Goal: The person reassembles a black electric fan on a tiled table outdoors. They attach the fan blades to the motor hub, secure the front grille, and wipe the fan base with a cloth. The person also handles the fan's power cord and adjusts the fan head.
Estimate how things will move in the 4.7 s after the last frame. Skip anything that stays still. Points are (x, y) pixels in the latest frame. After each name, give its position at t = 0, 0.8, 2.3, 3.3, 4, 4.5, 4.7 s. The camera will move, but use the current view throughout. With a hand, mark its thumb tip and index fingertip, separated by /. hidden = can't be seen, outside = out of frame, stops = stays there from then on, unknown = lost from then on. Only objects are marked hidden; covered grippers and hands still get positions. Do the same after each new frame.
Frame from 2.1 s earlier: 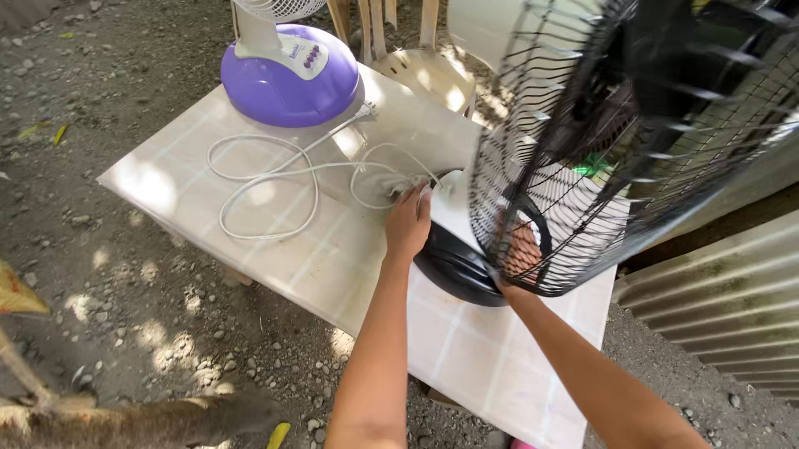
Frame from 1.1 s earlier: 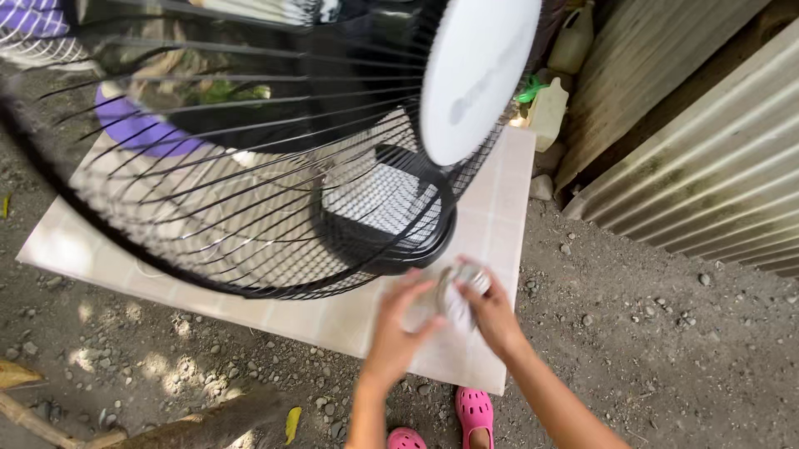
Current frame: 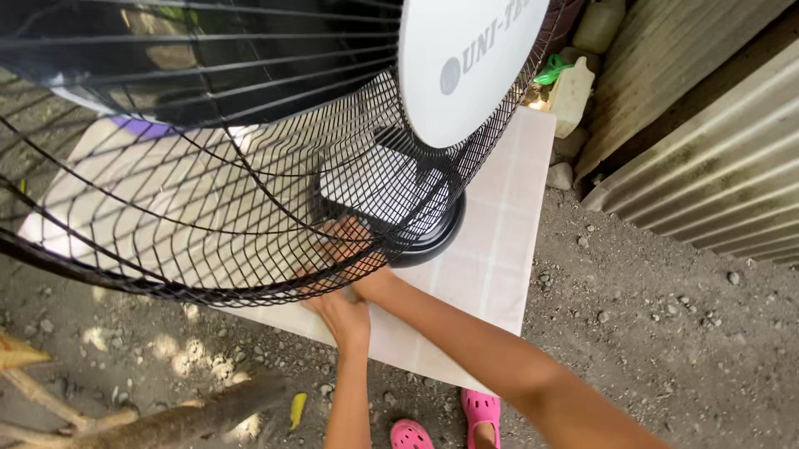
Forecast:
white cleaning cloth: (416, 237) (420, 234) (441, 173) (332, 204) (435, 282) (465, 241) (455, 222)
left hand: (360, 281)/(333, 264) (412, 272)/(378, 245) (367, 263)/(366, 235) (302, 310)/(292, 283) (436, 290)/(428, 272) (480, 261)/(455, 235) (474, 241)/(447, 217)
right hand: (340, 264)/(332, 243) (419, 225)/(426, 223) (438, 185)/(435, 166) (339, 223)/(340, 212) (437, 291)/(432, 283) (476, 253)/(467, 248) (460, 223)/(447, 219)

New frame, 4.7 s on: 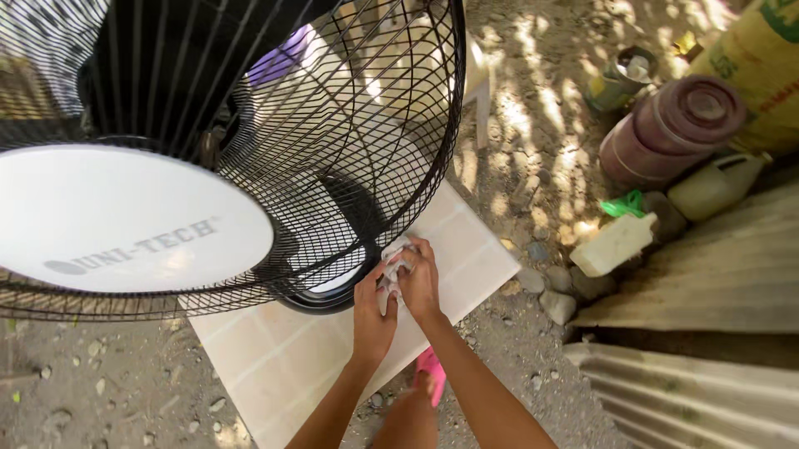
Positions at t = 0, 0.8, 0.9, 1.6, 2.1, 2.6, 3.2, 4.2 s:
white cleaning cloth: (393, 268) (404, 193) (406, 193) (356, 192) (378, 195) (320, 192) (325, 49) (394, 52)
white power cord: (248, 115) (248, 115) (248, 115) (248, 115) (248, 115) (248, 115) (248, 115) outside
left hand: (392, 294)/(382, 261) (440, 256)/(408, 249) (441, 237)/(404, 241) (382, 187)/(370, 257) (383, 184)/(376, 251) (372, 166)/(340, 182) (302, 136)/(289, 145) outside/(458, 1)
right hand: (404, 271)/(394, 260) (422, 209)/(406, 199) (418, 196)/(403, 189) (359, 183)/(337, 183) (352, 175)/(340, 180) (319, 196)/(306, 197) (317, 33)/(310, 49) (371, 33)/(366, 61)

